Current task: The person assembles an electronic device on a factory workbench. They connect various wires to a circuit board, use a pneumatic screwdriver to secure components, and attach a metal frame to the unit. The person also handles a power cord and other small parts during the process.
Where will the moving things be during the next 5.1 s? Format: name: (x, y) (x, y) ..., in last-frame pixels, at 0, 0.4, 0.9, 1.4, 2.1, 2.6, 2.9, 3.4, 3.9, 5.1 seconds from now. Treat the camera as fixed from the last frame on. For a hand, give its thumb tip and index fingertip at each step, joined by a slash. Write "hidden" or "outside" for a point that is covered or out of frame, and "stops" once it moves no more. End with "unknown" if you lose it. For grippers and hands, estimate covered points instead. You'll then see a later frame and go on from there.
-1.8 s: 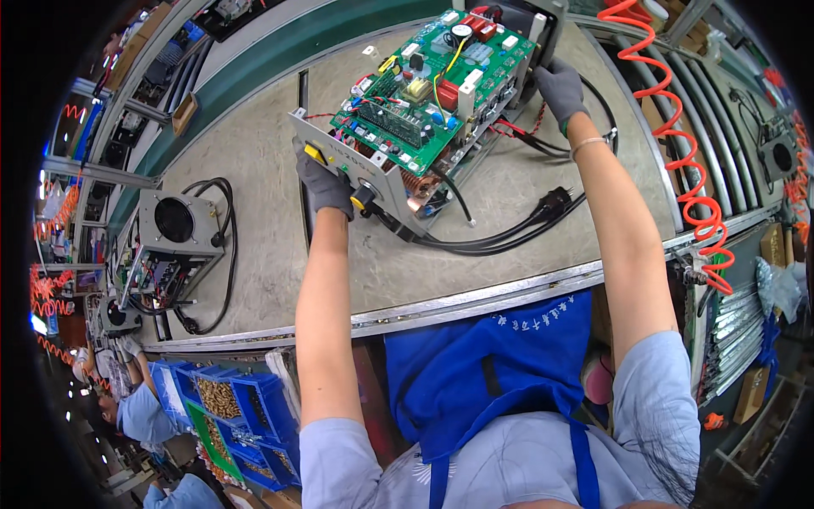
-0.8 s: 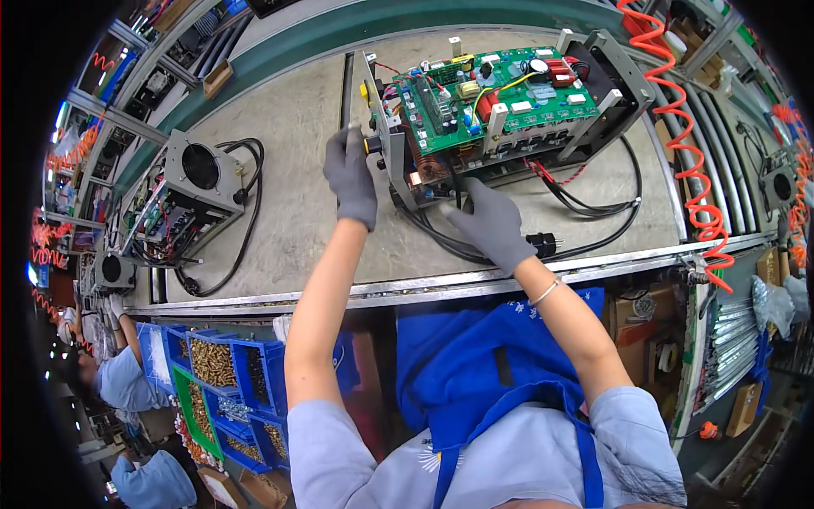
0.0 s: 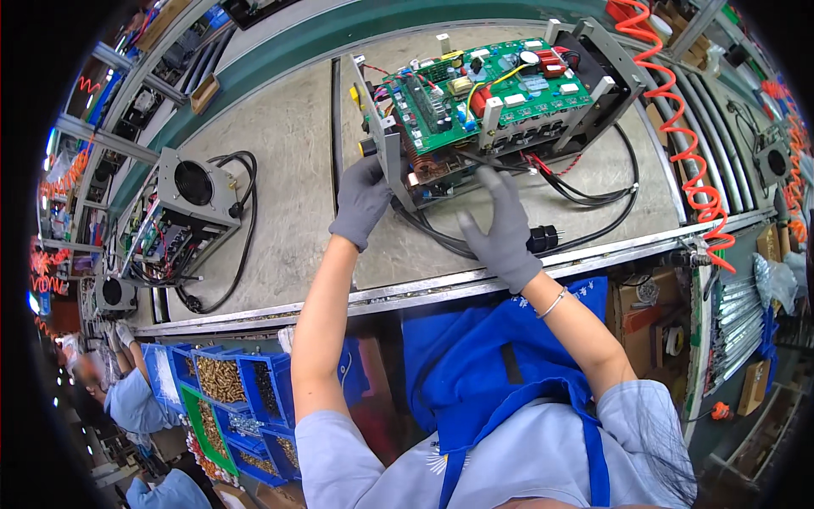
left hand: (405, 166)/(402, 156) (388, 171)/(384, 155) (391, 174)/(388, 158) (401, 171)/(400, 167) (402, 173)/(398, 172) (389, 174)/(387, 163) (390, 164)/(388, 160) (403, 170)/(403, 172) (385, 182)/(389, 169) (295, 425)/(275, 431)
right hand: (464, 209)/(485, 167) (442, 191)/(448, 150) (437, 187)/(436, 169) (417, 187)/(420, 187) (405, 186)/(401, 187) (434, 208)/(423, 205) (426, 190)/(419, 198) (420, 187)/(415, 197) (433, 198)/(432, 194) (445, 197)/(441, 194)

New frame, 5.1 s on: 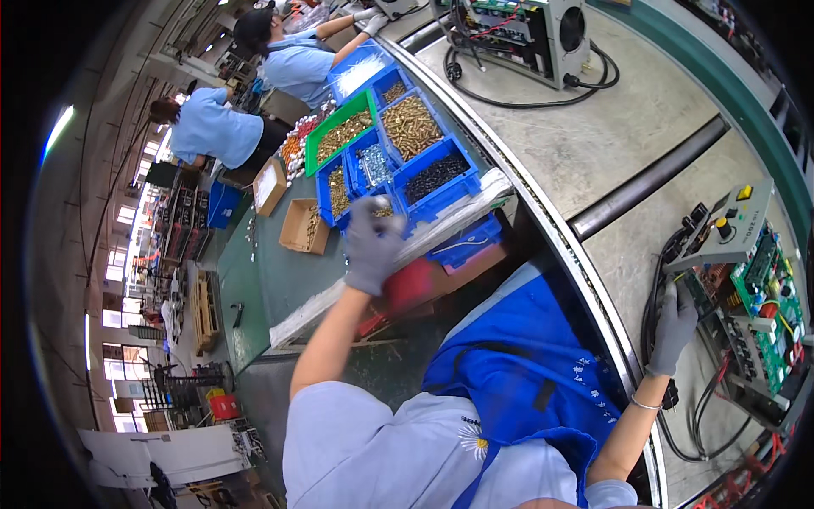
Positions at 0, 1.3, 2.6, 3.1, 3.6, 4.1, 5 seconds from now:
left hand: (406, 220)/(387, 202) (630, 264)/(645, 234) (647, 293)/(656, 260) (655, 297)/(664, 269) (658, 294)/(663, 270) (665, 295)/(666, 299) (674, 301)/(676, 300)
right hand: (672, 285)/(670, 278) (666, 286)/(663, 281) (667, 289)/(663, 285) (667, 294)/(662, 287) (667, 297)/(662, 289) (688, 323)/(694, 320) (689, 307)/(696, 306)

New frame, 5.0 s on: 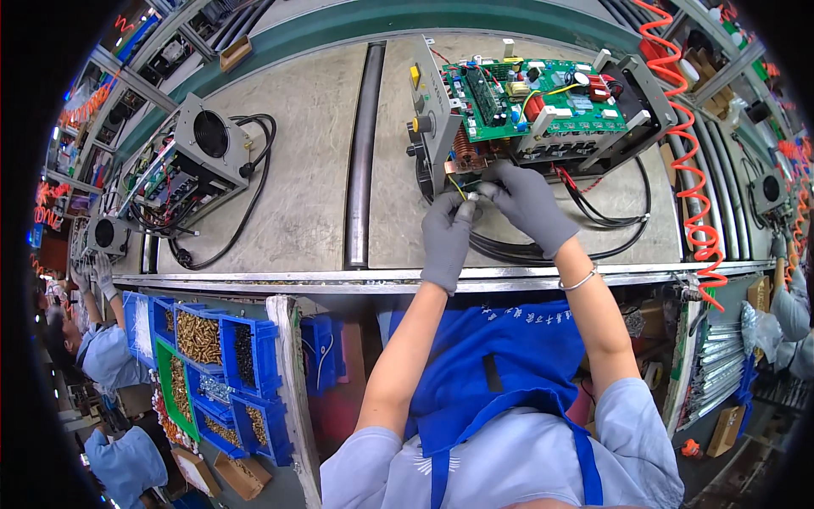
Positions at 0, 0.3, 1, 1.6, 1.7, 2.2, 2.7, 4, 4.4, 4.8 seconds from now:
yellow wire with white connector: (459, 190) (454, 191) (445, 194) (437, 197) (438, 198) (434, 197) (437, 197) (437, 200) (448, 195) (455, 190)
small green circuit board: (472, 185) (472, 186) (458, 192) (455, 194) (453, 195) (450, 198) (449, 202) (446, 202) (457, 199) (460, 194)
left hand: (470, 202)/(472, 199) (462, 204)/(467, 202) (450, 210)/(455, 207) (441, 213)/(447, 214) (442, 214)/(446, 215) (442, 215)/(436, 212) (446, 206)/(444, 208) (455, 210)/(449, 216) (464, 206)/(449, 193) (467, 201)/(454, 186)
right hand: (484, 189)/(490, 181) (482, 182)/(476, 183) (466, 185)/(462, 189) (464, 182)/(457, 186) (459, 187)/(455, 191) (457, 183)/(454, 197) (455, 187)/(449, 189) (456, 186)/(455, 201) (465, 189)/(455, 187) (467, 187)/(465, 182)

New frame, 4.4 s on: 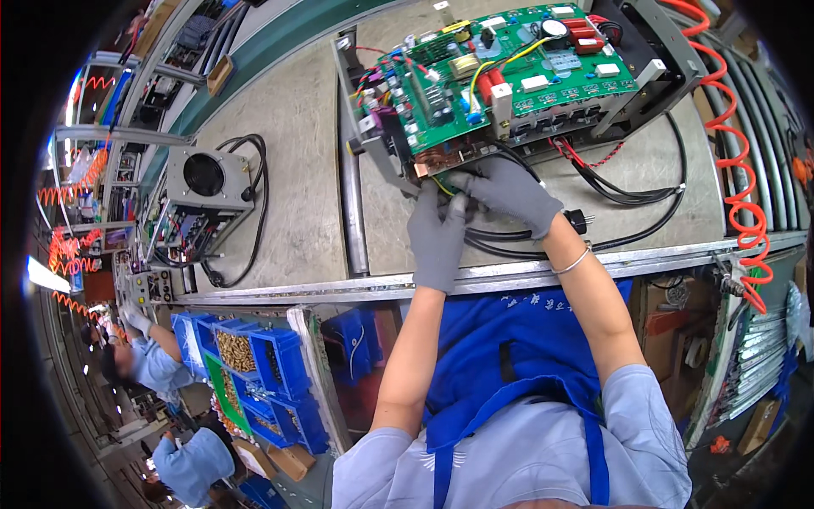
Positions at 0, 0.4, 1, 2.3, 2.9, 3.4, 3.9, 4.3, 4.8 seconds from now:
silver pneumatic screwdriver with orange coiled hose: (730, 280) (730, 280) (730, 280) (730, 280) (730, 280) (719, 286) (703, 326) (632, 351) (523, 322)
yellow wire with white connector: (441, 187) (450, 179) hidden hidden hidden hidden (424, 178) stops
small green circuit board: (450, 191) (454, 183) hidden (447, 183) (427, 185) (437, 180) (429, 183) stops
left hand: (459, 197)/(444, 183) (464, 189)/(449, 174) (461, 187)/(456, 181) (462, 191)/(454, 178) (448, 193)/(442, 190) stops
right hand: (452, 181)/(447, 178) (457, 178)/(458, 169) (443, 180)/(453, 171) (450, 176)/(449, 168) (559, 255)/(550, 218) (718, 281)/(713, 272) (723, 325)/(717, 296) (629, 353)/(610, 306) (511, 354)/(511, 288)

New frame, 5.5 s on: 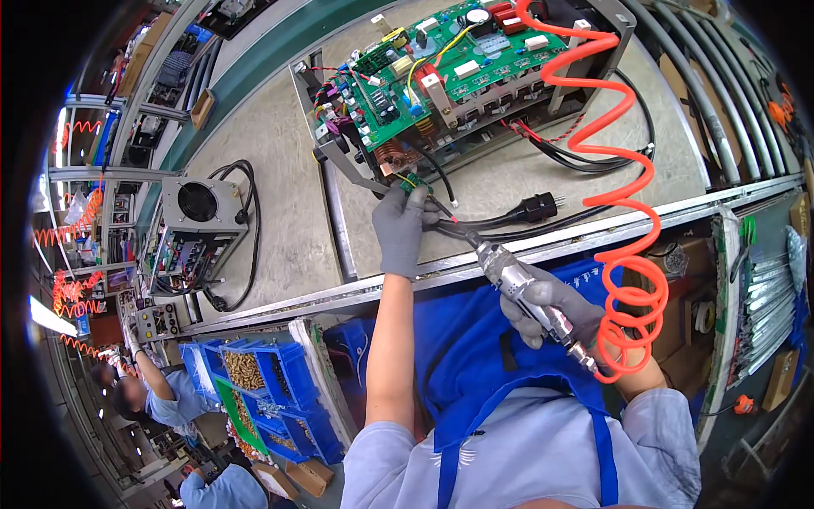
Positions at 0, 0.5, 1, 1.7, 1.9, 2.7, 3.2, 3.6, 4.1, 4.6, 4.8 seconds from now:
silver pneumatic screwdriver with orange coiled hose: (519, 288) (514, 277) (509, 256) (482, 255) (472, 259) (446, 272) stops
left hand: (423, 187)/(422, 183) (416, 185)/(412, 180) (408, 180)/(397, 183) (402, 209)/(369, 196) (380, 203)/(323, 179) (396, 184)/(353, 147) (396, 176)/(355, 147) stops
right hand: (528, 295)/(496, 282) (508, 309)/(486, 266) (490, 306)/(475, 247) (467, 300)/(463, 233) (461, 302)/(458, 242) (443, 304)/(456, 237) (440, 307)/(456, 238) (439, 306)/(454, 239) (438, 306)/(453, 238) (438, 303)/(454, 240) (435, 303)/(452, 245)

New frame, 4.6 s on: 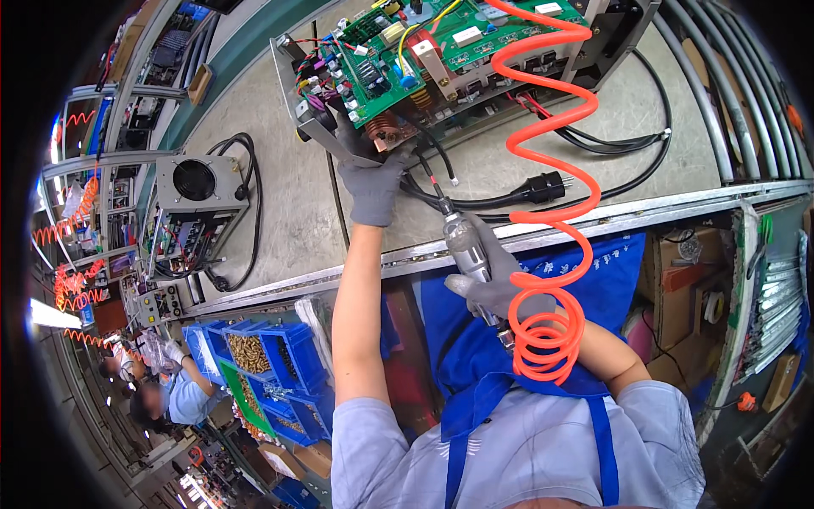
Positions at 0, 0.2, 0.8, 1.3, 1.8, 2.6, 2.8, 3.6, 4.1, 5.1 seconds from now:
silver pneumatic screwdriver with orange coiled hose: (466, 248) (466, 248) (466, 247) (462, 247) (464, 251) (465, 249) (465, 249) (478, 255) (464, 226) (702, 261)
left hand: (410, 144)/(362, 115) (410, 142)/(361, 114) (410, 145)/(360, 115) (411, 144)/(362, 111) (414, 141)/(365, 111) (413, 139)/(368, 111) (414, 140)/(366, 111) (412, 146)/(390, 125) (404, 145)/(389, 127) (393, 175)/(338, 154)
right hand: (453, 284)/(469, 216) (450, 284)/(467, 220) (452, 283)/(470, 219) (449, 279)/(465, 217) (447, 275)/(464, 216) (448, 275)/(468, 216) (449, 273)/(466, 213) (460, 285)/(479, 214) (452, 260)/(467, 194) (733, 288)/(689, 239)

